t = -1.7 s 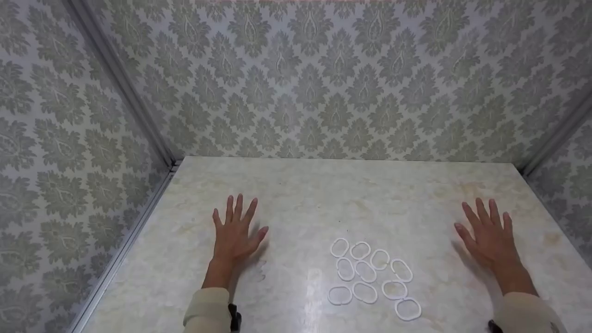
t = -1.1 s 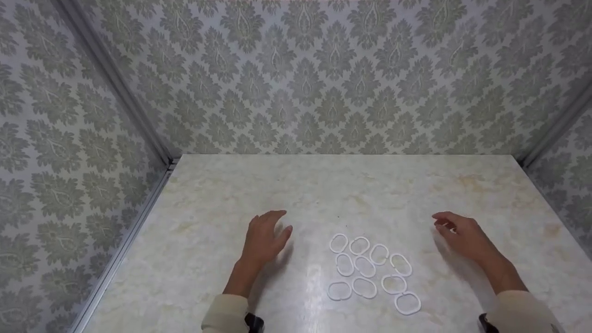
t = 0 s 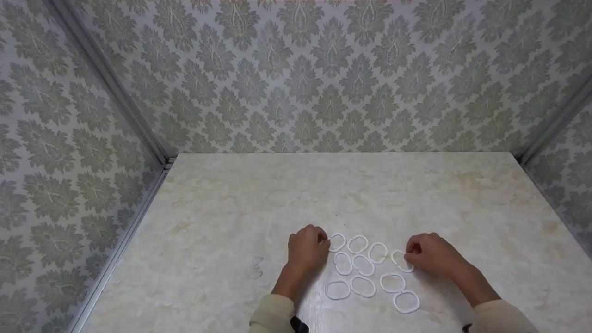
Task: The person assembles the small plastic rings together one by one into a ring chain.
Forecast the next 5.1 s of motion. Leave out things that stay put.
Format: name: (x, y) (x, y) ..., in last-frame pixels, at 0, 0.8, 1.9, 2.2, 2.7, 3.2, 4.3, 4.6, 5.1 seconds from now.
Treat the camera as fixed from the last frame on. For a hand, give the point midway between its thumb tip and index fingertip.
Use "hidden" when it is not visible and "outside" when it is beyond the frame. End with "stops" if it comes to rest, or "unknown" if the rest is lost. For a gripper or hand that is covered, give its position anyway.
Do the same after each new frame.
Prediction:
white plastic ring: (336, 242) (333, 245) (332, 290) stops
white plastic ring: (343, 264) (343, 264) (343, 264) (344, 265) (343, 266) (337, 264) (328, 246) (332, 243) (336, 242)
white plastic ring: (402, 261) (406, 258) (407, 256) (407, 256) (408, 256) (408, 256) (408, 240) (404, 235) (396, 239)
left hand: (321, 237) (320, 238) (325, 260) (331, 252) (338, 261) (332, 253) (322, 236) stops
right hand: (401, 254) (401, 250) (403, 249) (403, 249) (403, 248) (402, 249) (404, 232) (402, 229) (394, 233)

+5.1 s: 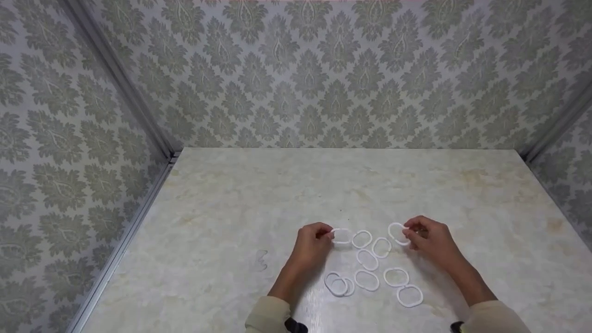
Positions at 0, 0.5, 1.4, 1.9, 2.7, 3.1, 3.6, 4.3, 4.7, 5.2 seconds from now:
white plastic ring: (340, 236) (341, 237) (352, 238) (360, 239) (362, 235) (353, 230) (361, 240) (369, 241) (367, 241) (362, 238)
white plastic ring: (400, 234) (388, 231) (375, 227) (369, 225) (368, 230) (372, 229) (372, 229) (368, 228) (366, 228) (365, 222)
left hand: (328, 231) (332, 226) (343, 231) (349, 233) (348, 231) (341, 227) (348, 237) (359, 228) (358, 231) (352, 226)
right hand: (398, 228) (387, 224) (374, 219) (366, 218) (366, 222) (368, 220) (365, 217) (361, 216) (359, 216) (367, 208)

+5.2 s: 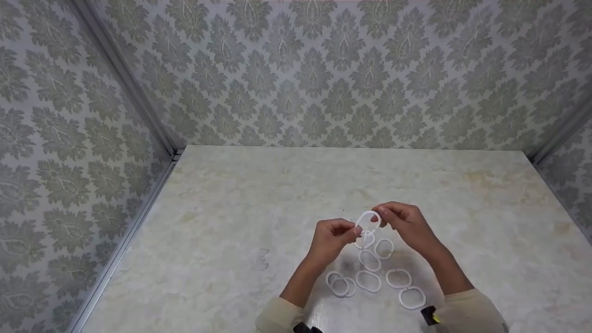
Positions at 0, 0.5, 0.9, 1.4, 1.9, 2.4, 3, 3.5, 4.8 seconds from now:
white plastic ring: (368, 223) (365, 221) (362, 220) (361, 218) stops
white plastic ring: (384, 248) (384, 248) (384, 249) (388, 249) (389, 249) (391, 258) (394, 261) (389, 247) (376, 220)
right hand: (370, 209) (373, 231) (375, 243) (379, 245) (379, 246) (385, 243) (386, 252) (387, 240) (379, 219)

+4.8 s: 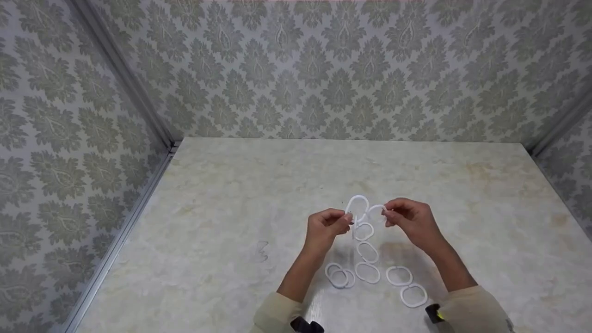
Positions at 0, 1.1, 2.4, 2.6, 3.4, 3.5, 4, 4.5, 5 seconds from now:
white plastic ring: (376, 212) (369, 213) (366, 203) (365, 202) (364, 202) (364, 202) (362, 201) stops
right hand: (378, 211) (373, 209) (367, 202) (365, 203) (364, 205) (364, 205) (367, 205) (368, 215) (367, 238)

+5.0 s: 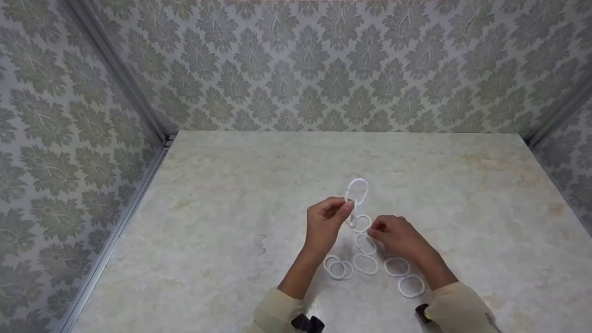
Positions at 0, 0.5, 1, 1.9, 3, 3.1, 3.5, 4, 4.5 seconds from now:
white plastic ring: (365, 244) (366, 244) (366, 244) (368, 251) (370, 253) (370, 253) (370, 253) (369, 240) (372, 221)
right hand: (365, 230) (362, 235) (361, 236) (360, 241) (361, 243) (361, 243) (362, 240) (364, 230) (368, 214)

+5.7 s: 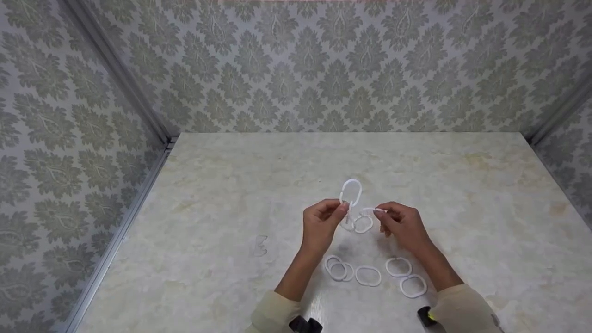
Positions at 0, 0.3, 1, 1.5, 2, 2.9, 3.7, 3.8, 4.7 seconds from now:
white plastic ring: (348, 224) (346, 223) (345, 226) (349, 230) (351, 233) (349, 236) (360, 237) (362, 237) (349, 230)
white plastic ring: (349, 213) (348, 212) (348, 215) (352, 219) (353, 223) (355, 227) (361, 227) (362, 226) (355, 223)
white plastic ring: (352, 192) (350, 194) (350, 197) (355, 203) (358, 209) (360, 215) (362, 216) (361, 215) (356, 211)
white plastic ring: (373, 211) (371, 211) (370, 207) (378, 198) (378, 204) (374, 200) (370, 200) (369, 200) (363, 208)
right hand: (368, 211) (370, 207) (373, 204) (380, 202) (381, 200) (377, 199) (372, 198) (372, 198) (365, 205)

